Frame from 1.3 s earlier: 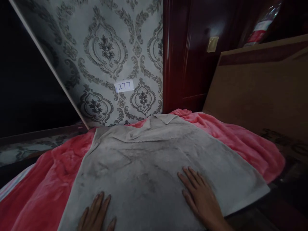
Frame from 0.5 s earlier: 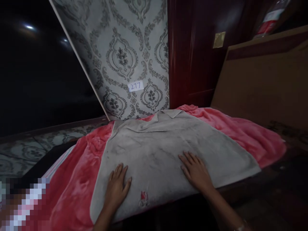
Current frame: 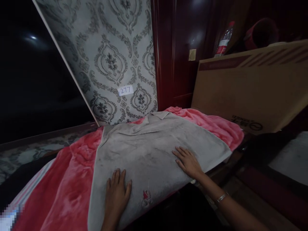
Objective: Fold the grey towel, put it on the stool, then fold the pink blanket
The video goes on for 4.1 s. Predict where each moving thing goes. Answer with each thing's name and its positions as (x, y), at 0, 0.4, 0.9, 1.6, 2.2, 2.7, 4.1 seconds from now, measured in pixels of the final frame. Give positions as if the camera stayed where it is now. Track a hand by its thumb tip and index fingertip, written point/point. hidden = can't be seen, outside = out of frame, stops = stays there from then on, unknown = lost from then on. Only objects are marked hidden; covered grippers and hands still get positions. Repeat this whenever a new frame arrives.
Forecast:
left hand: (127, 181)/(124, 172) (126, 182)/(123, 173) (138, 150)/(137, 146) (143, 140)/(138, 136) stops
right hand: (176, 160)/(172, 152) (176, 160)/(172, 153) (176, 159)/(171, 153) (149, 126)/(147, 121) (143, 113)/(143, 112) (162, 114)/(162, 110) (167, 120)/(165, 115)

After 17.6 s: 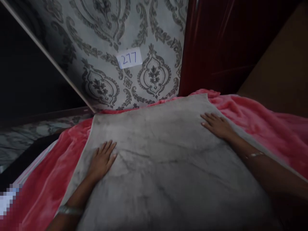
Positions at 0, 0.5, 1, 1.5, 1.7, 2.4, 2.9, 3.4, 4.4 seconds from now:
grey towel: (159, 154) (161, 157) (160, 157) (159, 160) (157, 161) (162, 158) (163, 159) (160, 161) (155, 156)
left hand: (114, 156)/(116, 145) (124, 168)/(123, 163) (119, 166)/(119, 168) (114, 161)/(116, 165) (113, 160)/(116, 162) (112, 167)/(115, 166) (76, 174)/(80, 164) (83, 167)/(83, 161) (114, 161)/(117, 161)
right hand: (202, 124)/(200, 116) (186, 154)/(183, 148) (180, 157)/(179, 155) (179, 158)/(179, 154) (174, 159)/(172, 150) (133, 162)/(132, 164) (132, 163)/(131, 165) (130, 161)/(129, 163) (190, 154)/(187, 138)

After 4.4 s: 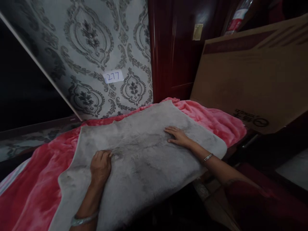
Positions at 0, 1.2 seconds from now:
right hand: (167, 141)/(163, 131) (169, 134)/(166, 135)

